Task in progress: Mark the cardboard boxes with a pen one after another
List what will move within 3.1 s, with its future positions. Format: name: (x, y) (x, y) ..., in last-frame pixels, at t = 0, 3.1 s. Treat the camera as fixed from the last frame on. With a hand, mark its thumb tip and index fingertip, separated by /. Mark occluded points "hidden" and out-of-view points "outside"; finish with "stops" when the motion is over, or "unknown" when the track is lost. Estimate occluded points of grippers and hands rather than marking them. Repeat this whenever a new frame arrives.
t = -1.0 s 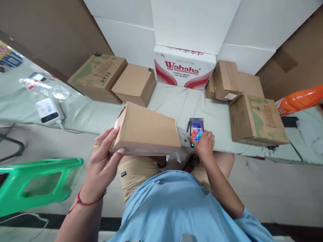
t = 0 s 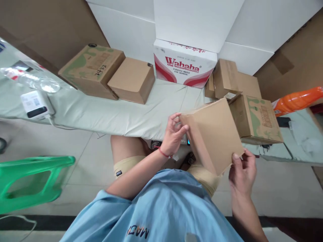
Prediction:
plain brown cardboard box: (212, 136) (224, 116)
plain brown cardboard box: (132, 81) (157, 137)
left hand: (188, 125)/(180, 113) (156, 164)/(132, 140)
right hand: (234, 154)/(240, 149) (175, 154)/(175, 148)

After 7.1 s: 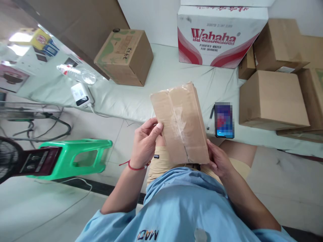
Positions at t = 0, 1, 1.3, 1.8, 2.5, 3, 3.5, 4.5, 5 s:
plain brown cardboard box: (180, 125) (174, 131) (172, 150) (173, 146) (188, 134) (186, 133) (185, 137) (184, 141) (183, 141)
black smartphone: (224, 120) (224, 120) (224, 120) (224, 120) (222, 119) (226, 115) stops
pen with black grip: (211, 115) (211, 115) (211, 115) (211, 115) (211, 115) (211, 115) (208, 115) (217, 140) (214, 137)
left hand: (164, 124)/(166, 120) (149, 138)/(148, 129) (129, 135)/(152, 135) (145, 149)/(143, 125) (175, 142)/(174, 129) (173, 140)/(173, 129) (171, 143)/(172, 132) (179, 150)/(174, 138) (178, 150)/(175, 139)
right hand: (207, 141)/(200, 149) (198, 150)/(197, 146) (201, 149)/(204, 134) (214, 130)/(203, 125) (214, 125)/(228, 111) (220, 124)/(231, 113) (208, 117)/(208, 110) (204, 124)/(205, 126) (203, 121)/(204, 121)

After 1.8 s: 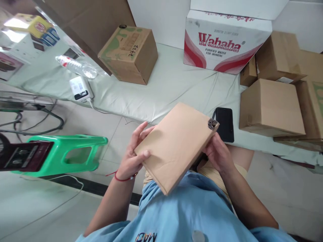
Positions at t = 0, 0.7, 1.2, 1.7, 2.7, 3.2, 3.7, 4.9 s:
plain brown cardboard box: (176, 147) (190, 135) (188, 135) (188, 139) (185, 142) (184, 142) (185, 143) (187, 142)
black smartphone: (225, 124) (224, 123) (228, 119) stops
pen with black grip: (213, 116) (213, 116) (213, 116) (210, 118) (222, 143) (219, 140) (218, 138) (221, 144)
left hand: (149, 149)/(147, 124) (178, 143)/(176, 130) (176, 140)/(175, 130) (174, 144)/(173, 133) (180, 151)/(175, 138) stops
right hand: (217, 134)/(205, 127) (216, 129)/(230, 115) (221, 127)/(232, 118) (210, 120)/(210, 113) (209, 127)/(209, 128) (207, 124)/(208, 124) (205, 124)/(206, 123) (208, 128)/(207, 131)

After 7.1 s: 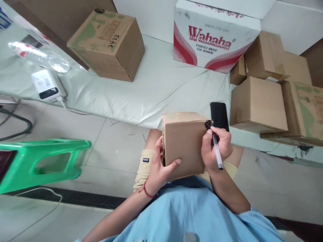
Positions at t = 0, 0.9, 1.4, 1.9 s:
plain brown cardboard box: (186, 145) (161, 143) (173, 144) hidden
black smartphone: (220, 118) (219, 117) (217, 121) (221, 130)
pen with black grip: (217, 148) (195, 115) stops
left hand: (180, 158)/(165, 137) (147, 150)/(157, 147) (162, 147)/(161, 135) unknown
right hand: (209, 132)/(210, 129) (207, 119)/(212, 108) (209, 129)/(226, 123) (208, 144)/(227, 129)

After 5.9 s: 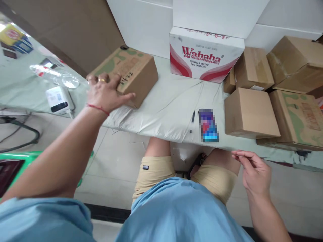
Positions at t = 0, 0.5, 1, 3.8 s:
green-printed cardboard box marked 2422: (125, 76) (147, 115) (164, 129) (171, 125)
left hand: (140, 101)/(124, 81) (106, 126)/(118, 122) (138, 171)/(140, 148) (146, 192)/(126, 154)
right hand: (240, 153)/(239, 154) (187, 149)/(183, 142) (195, 148)/(190, 141) (208, 184)/(197, 163)

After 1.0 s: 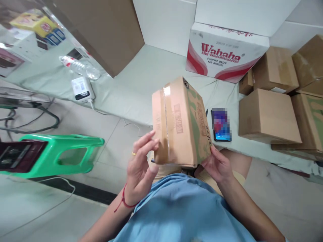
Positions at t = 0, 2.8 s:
green-printed cardboard box marked 2422: (181, 123) (191, 119)
left hand: (158, 160)/(159, 139) (166, 179)/(152, 142)
right hand: (209, 145)/(203, 139) (225, 180)/(212, 159)

